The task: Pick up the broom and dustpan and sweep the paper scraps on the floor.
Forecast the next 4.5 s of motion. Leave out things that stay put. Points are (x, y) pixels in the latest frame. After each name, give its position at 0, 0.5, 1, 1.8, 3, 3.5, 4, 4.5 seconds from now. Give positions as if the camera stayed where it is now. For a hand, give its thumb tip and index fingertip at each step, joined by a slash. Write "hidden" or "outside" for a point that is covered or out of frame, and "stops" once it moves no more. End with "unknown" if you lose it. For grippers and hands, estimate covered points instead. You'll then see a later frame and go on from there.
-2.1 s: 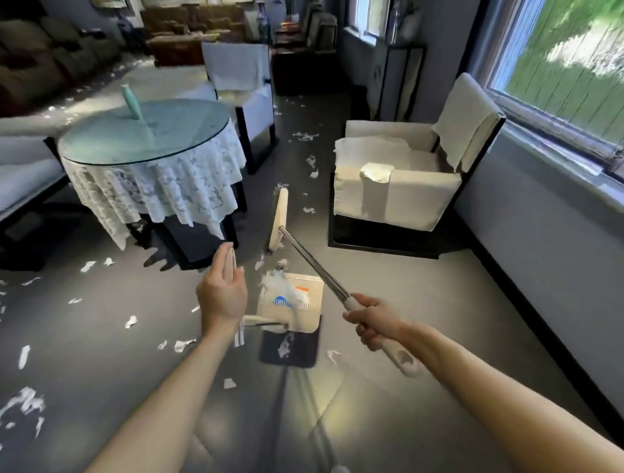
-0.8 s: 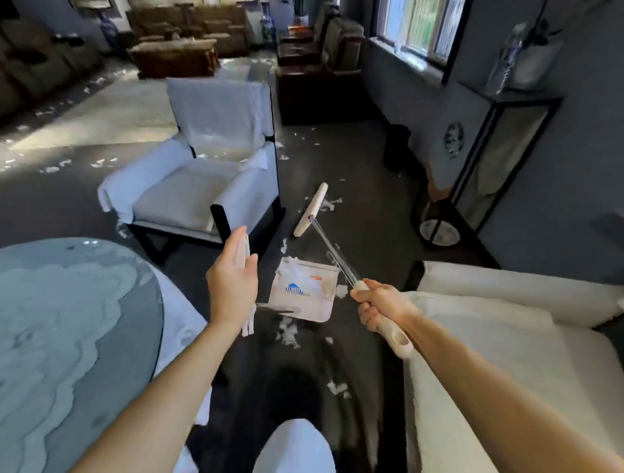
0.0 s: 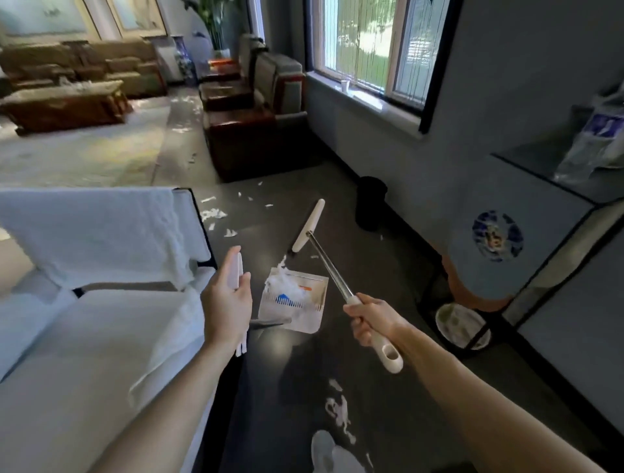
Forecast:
white broom with metal pole: (333, 272) (294, 149) (269, 111) (244, 108) (280, 112) (292, 109) stops
beige long-handled dustpan: (293, 301) (276, 167) (253, 123) (227, 100) (269, 93) (298, 86) (303, 80) (310, 94)
pile of white and blue paper scraps: (286, 289) (276, 171) (256, 130) (237, 107) (288, 104) (314, 98) (315, 97) (318, 112)
left hand: (244, 276)/(238, 250) (248, 145)/(246, 130) (235, 107)/(233, 96) (222, 87)/(224, 78) (272, 78)/(276, 68) (298, 84)/(305, 77) (295, 90)/(304, 87) (290, 112)/(307, 108)
right hand: (345, 312)/(346, 300) (299, 168)/(299, 162) (272, 123)/(273, 123) (236, 117)/(247, 119) (264, 118)/(278, 125) (277, 112)/(286, 120) (283, 113)/(292, 122) (283, 111)/(292, 120)

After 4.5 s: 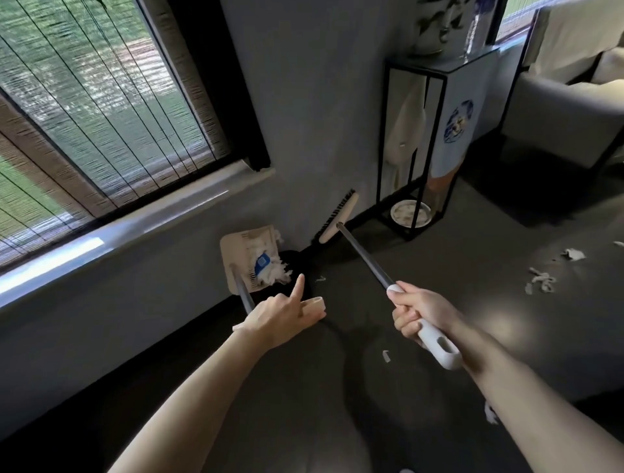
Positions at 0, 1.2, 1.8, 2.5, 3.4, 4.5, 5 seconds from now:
white broom with metal pole: (369, 260) (379, 276) (387, 286) (494, 281) outside outside outside
beige long-handled dustpan: (250, 261) (258, 251) (252, 259) (422, 400) outside outside outside
pile of white and blue paper scraps: (268, 266) (293, 281) (293, 281) (293, 281) hidden hidden hidden
left hand: (319, 310)/(298, 269) (321, 340)/(317, 293) (308, 306)/(301, 267) (374, 258)/(373, 232) outside outside outside
right hand: (386, 294)/(387, 280) (396, 309)/(393, 296) (396, 316)/(397, 305) (506, 315)/(519, 316) outside outside outside

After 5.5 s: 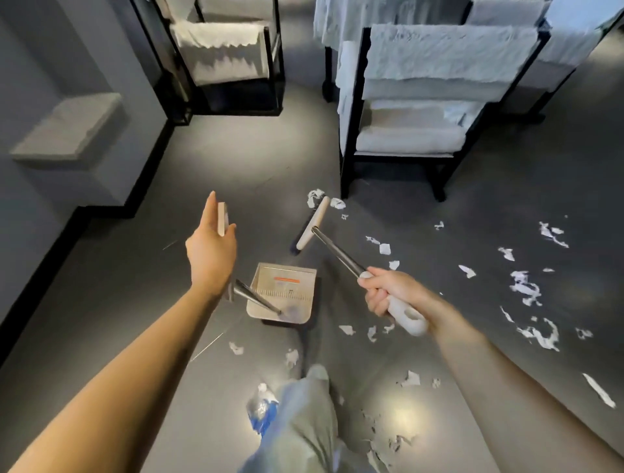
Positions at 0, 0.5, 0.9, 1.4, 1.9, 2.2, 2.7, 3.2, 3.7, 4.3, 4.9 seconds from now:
white broom with metal pole: (343, 257) (344, 139) (341, 118) (348, 133) (372, 130) (368, 145) (396, 129) (439, 137) (500, 194) (528, 205) (572, 217)
beige long-handled dustpan: (282, 294) (311, 167) (319, 136) (319, 124) (325, 133) (333, 133) (359, 132) (428, 147) (518, 208) (607, 259) (595, 245)
curled white paper scrap: (314, 198) (314, 198) (314, 198) (307, 214) hidden hidden hidden hidden hidden hidden hidden
square white paper scrap: (384, 249) (384, 249) (384, 249) (384, 249) (384, 249) (384, 249) (384, 249) (384, 249) (425, 241) (576, 223) hidden
left hand: (230, 222)/(208, 192) (287, 136)/(279, 117) (297, 121)/(290, 108) (300, 108)/(294, 96) (313, 114)/(309, 99) (323, 111)/(320, 97) (341, 115)/(336, 100) (402, 142)/(391, 124) (494, 213)/(479, 197) (596, 286)/(587, 268) (573, 254)/(560, 240)
right hand: (359, 282)/(361, 268) (357, 152)/(356, 151) (358, 130)/(354, 125) (380, 137)/(366, 138) (411, 135)/(396, 134) (399, 154)/(384, 153) (440, 133)/(420, 131) (474, 136)/(454, 135) (538, 188)/(507, 188) (562, 198)/(530, 198) (612, 198)/(575, 203)

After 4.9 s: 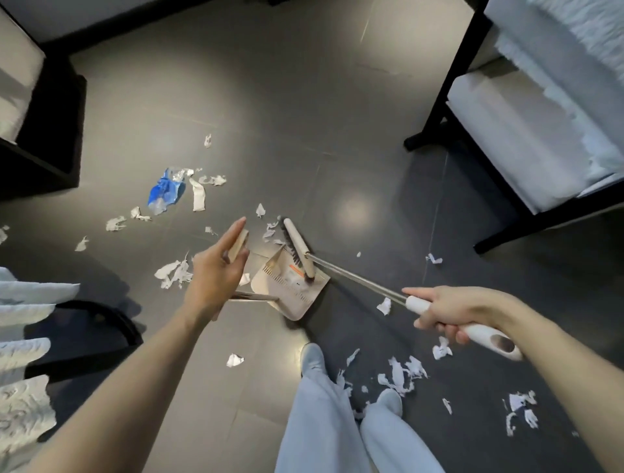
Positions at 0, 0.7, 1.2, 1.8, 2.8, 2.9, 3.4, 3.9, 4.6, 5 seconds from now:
white broom with metal pole: (363, 281) (402, 290) (517, 303) (467, 380) outside outside outside outside outside outside
beige long-handled dustpan: (290, 284) (357, 274) (398, 310) (412, 352) outside outside outside outside outside outside
cluster of torn white paper scraps: (403, 374) (403, 374) (403, 374) (403, 374) (390, 374) (377, 373) (342, 379) (305, 385) (299, 433) (294, 450)
left hand: (247, 246)/(243, 214) (350, 216)/(358, 184) (374, 260)/(388, 226) (393, 291)/(409, 260) (290, 411)/(319, 389) (291, 423)/(320, 401) (284, 432)/(317, 417) (269, 461)/(306, 457) outside outside
right hand: (420, 322)/(400, 288) (444, 355)/(432, 312) (549, 384)/(548, 335) outside/(491, 414) outside outside outside outside outside outside

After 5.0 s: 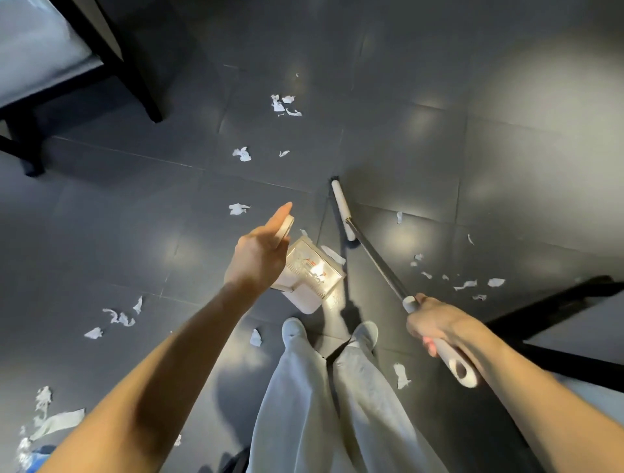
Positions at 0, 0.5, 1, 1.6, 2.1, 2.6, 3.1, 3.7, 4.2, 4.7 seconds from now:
white broom with metal pole: (381, 266) (339, 280) (254, 219) (225, 184) (243, 63) (240, 71) (261, 58) (244, 13) outside outside
beige long-handled dustpan: (308, 275) (276, 286) (191, 273) (173, 213) (193, 109) (183, 89) (185, 63) (194, 39) outside outside
cluster of torn white paper scraps: (316, 269) hidden hidden hidden (220, 160) (213, 148) hidden hidden hidden hidden
left hand: (282, 233)/(283, 202) (227, 249)/(237, 218) (123, 246)/(102, 218) (101, 167)/(82, 142) (125, 68)/(105, 43) (113, 39)/(99, 17) (147, 25)/(143, 2) outside outside outside
right hand: (422, 327)/(413, 318) (409, 336)/(393, 313) (306, 247)/(303, 241) (280, 196)/(276, 191) (278, 89)/(275, 89) (292, 82)/(277, 82) (288, 84)/(285, 84) (273, 40)/(267, 38) outside outside

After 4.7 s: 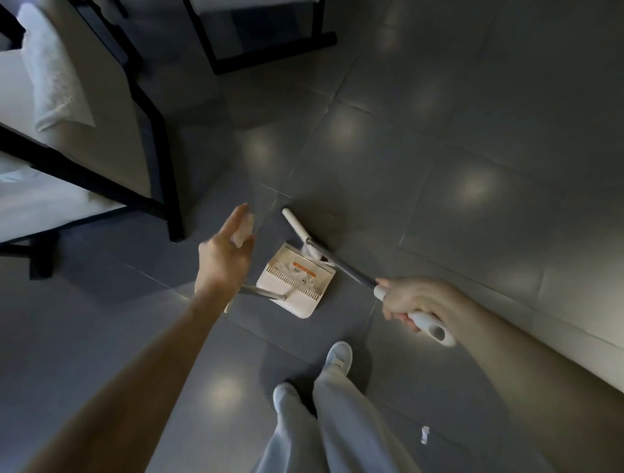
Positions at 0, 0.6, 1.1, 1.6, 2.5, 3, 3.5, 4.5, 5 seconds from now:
white broom with metal pole: (345, 267) (290, 322) (197, 376) outside outside outside outside outside outside
beige long-handled dustpan: (295, 281) (231, 349) (154, 448) outside outside outside outside outside outside
left hand: (248, 232)/(241, 202) (164, 321)/(149, 286) (62, 463)/(12, 449) outside outside outside outside outside outside
right hand: (391, 312)/(377, 277) (353, 368)/(333, 316) (267, 384)/(242, 343) outside outside outside outside outside outside

